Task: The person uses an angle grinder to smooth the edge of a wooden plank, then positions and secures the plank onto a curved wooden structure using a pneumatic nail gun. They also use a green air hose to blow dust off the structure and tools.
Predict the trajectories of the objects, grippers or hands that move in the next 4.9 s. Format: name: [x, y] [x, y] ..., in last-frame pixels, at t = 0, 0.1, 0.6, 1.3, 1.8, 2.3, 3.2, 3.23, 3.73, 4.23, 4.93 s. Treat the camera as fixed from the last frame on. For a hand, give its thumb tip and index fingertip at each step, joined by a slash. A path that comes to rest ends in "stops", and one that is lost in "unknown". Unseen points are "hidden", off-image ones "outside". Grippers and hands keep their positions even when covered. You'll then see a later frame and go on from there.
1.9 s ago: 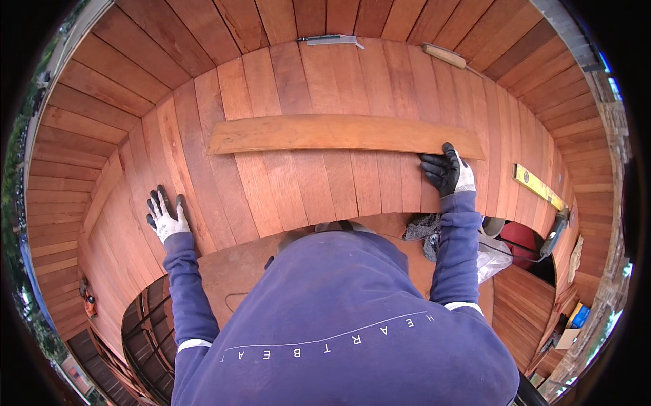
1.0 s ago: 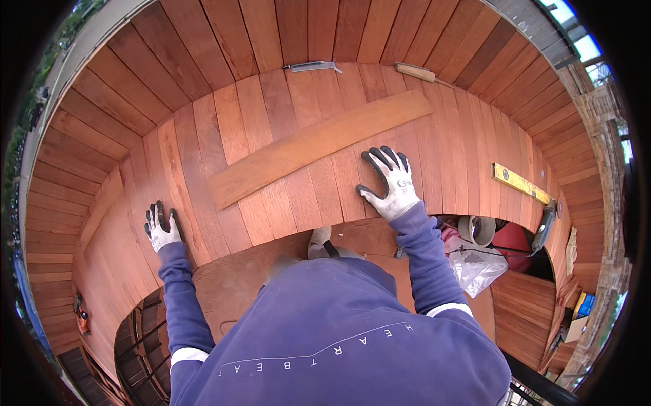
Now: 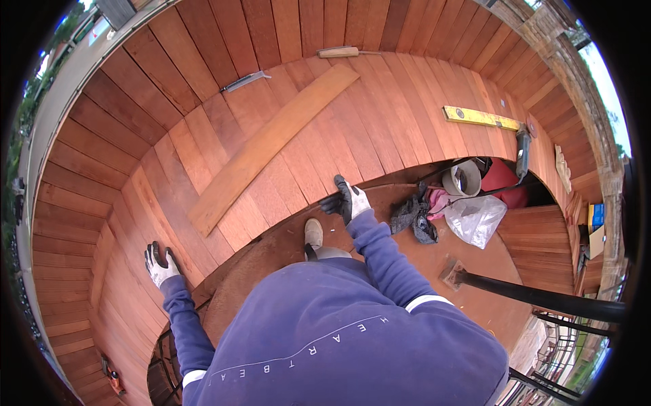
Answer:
long light-brown wooden plank: [273, 137] [273, 137] [273, 137] [273, 137] [273, 137] [273, 137] [268, 143] [269, 140] [278, 119] [278, 119] hidden
left hand: [166, 251]/[155, 243] [166, 251]/[154, 242] [166, 253]/[155, 244] [169, 253]/[157, 245] [168, 254]/[157, 246] [170, 250]/[158, 243] [212, 223]/[190, 199] [211, 221]/[189, 198] [198, 206]/[182, 192] [265, 343]/[258, 342] [292, 367]/[297, 365]
right hand: [343, 175]/[333, 185] [358, 169]/[344, 177] [338, 182]/[328, 191] [286, 215]/[285, 225] [279, 246]/[269, 228] [271, 241]/[265, 236] [251, 238]/[249, 246] [250, 239]/[248, 246] [251, 236]/[249, 245] [254, 233]/[251, 241] [242, 314]/[242, 308]

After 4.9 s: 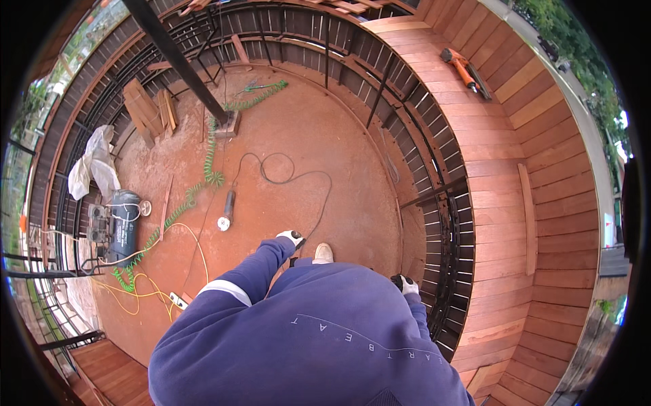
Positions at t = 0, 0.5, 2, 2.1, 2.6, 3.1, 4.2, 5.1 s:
green air blow gun: [250, 88] [250, 88] [250, 88] [250, 88] [250, 88] [250, 88] [252, 94] [244, 53]
green coiled air hose: [212, 175] [212, 175] [212, 175] [212, 175] [212, 175] [243, 121] [233, 118] [229, 57]
left hand: [304, 240]/[299, 240] [282, 284]/[285, 293] [177, 65]/[158, 68] [163, 42]/[141, 42] [139, 40]/[127, 40] [138, 41]/[126, 40] [141, 46]/[125, 47] [161, 49]/[141, 53]
right hand: [395, 282]/[395, 281] [406, 221]/[408, 223] [309, 100]/[316, 102] [308, 102]/[316, 104] [280, 90]/[283, 88] [283, 104]/[283, 107] [269, 110]/[273, 105] [252, 63]/[248, 67]

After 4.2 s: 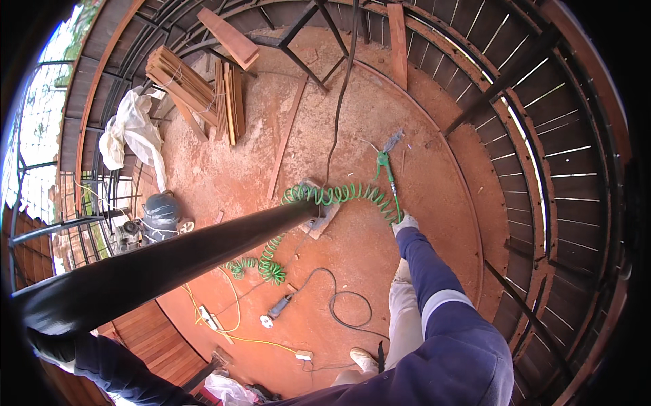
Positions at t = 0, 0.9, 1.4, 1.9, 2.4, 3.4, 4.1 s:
green air blow gun: [384, 162] [383, 290] outside outside outside outside outside
green coiled air hose: [331, 195] [328, 289] outside outside outside outside outside
right hand: [392, 224]/[405, 210] [360, 377]/[352, 364] outside outside outside outside outside

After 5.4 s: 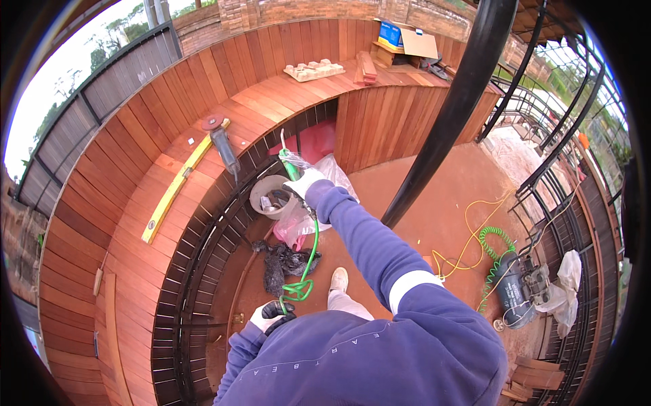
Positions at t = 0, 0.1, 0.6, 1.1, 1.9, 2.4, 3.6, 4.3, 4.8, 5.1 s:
green air blow gun: [290, 165] [299, 146] [334, 81] [368, 68] [436, 87] [440, 81] [463, 78] [454, 75] stops
green coiled air hose: [298, 289] [307, 260] [333, 163] [343, 127] [400, 123] [411, 128] hidden hidden hidden hidden
left hand: [290, 318]/[291, 310] [299, 287]/[300, 279] [328, 187]/[327, 183] [334, 139]/[335, 138] [390, 124]/[391, 124] [403, 124]/[398, 129] [433, 57]/[427, 48] [430, 61]/[423, 56] [435, 60]/[430, 56] [435, 51]/[433, 47]
right hand: [287, 187]/[300, 182] [294, 162]/[305, 156] [329, 90]/[336, 95] [360, 74]/[366, 80] [429, 87]/[433, 91] [438, 83]/[439, 87] [461, 77]/[456, 77] [455, 73]/[449, 77] [455, 73]/[451, 76] [457, 81]/[453, 77]

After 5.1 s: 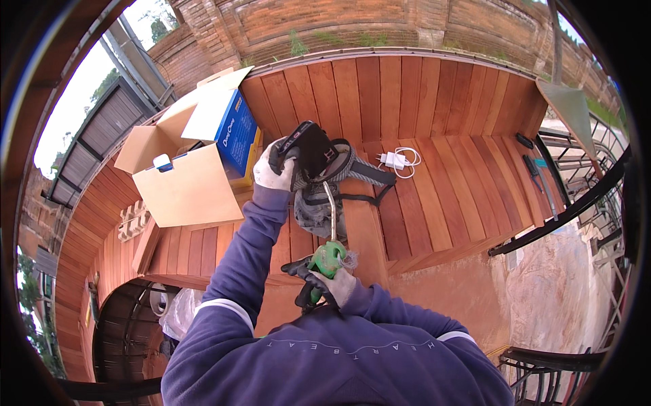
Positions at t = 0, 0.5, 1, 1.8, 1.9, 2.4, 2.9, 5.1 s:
green air blow gun: [330, 259] [321, 271] [331, 272] [318, 278] [318, 282] [313, 293] [322, 305] [293, 298]
green coiled air hose: hidden [175, 369] [179, 372] [180, 375] [180, 375] [176, 375] [175, 375] [194, 370]
smartphone in black case: [310, 149] [275, 170] [273, 156] [268, 182] [266, 184] [257, 185] [245, 222] [227, 256]
left hand: [291, 159]/[288, 142] [235, 157]/[244, 151] [234, 147]/[239, 142] [229, 147]/[257, 142] [228, 148]/[260, 146] [227, 160]/[262, 166] [233, 209]/[249, 185] [200, 242]/[219, 232]
right hand: [317, 283]/[305, 269] [315, 298]/[298, 291] [318, 299]/[313, 290] [303, 304]/[302, 305] [301, 305]/[302, 306] [295, 311]/[295, 306] [304, 324]/[299, 318] [288, 320]/[289, 317]

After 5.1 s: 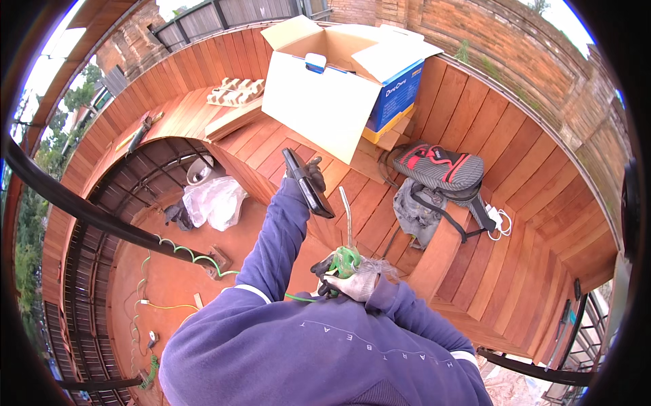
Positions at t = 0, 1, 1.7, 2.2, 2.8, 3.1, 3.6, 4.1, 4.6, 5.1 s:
green air blow gun: [345, 262] [329, 263] [327, 266] [322, 262] [327, 263] [333, 265] [389, 288] [403, 291] [402, 290] [397, 287]
smartphone in black case: [307, 183] [295, 161] [295, 168] [292, 169] [295, 168] [304, 165] [445, 172] [489, 156] [474, 169] hidden
left hand: [293, 154]/[317, 159] [273, 146]/[299, 141] [262, 150]/[295, 143] [251, 152]/[287, 139] [255, 148]/[290, 141] [269, 144]/[300, 143] [448, 154]/[445, 139] [489, 169]/[489, 151] [466, 169]/[476, 156] [462, 169]/[468, 150]
right hand: [327, 277]/[328, 274] [317, 280]/[324, 277] [317, 284]/[324, 278] [311, 282]/[320, 279] [315, 282]/[321, 279] [318, 284]/[321, 278] [360, 296]/[363, 280] [380, 295]/[386, 272] [378, 296]/[377, 268] [373, 295]/[368, 274]

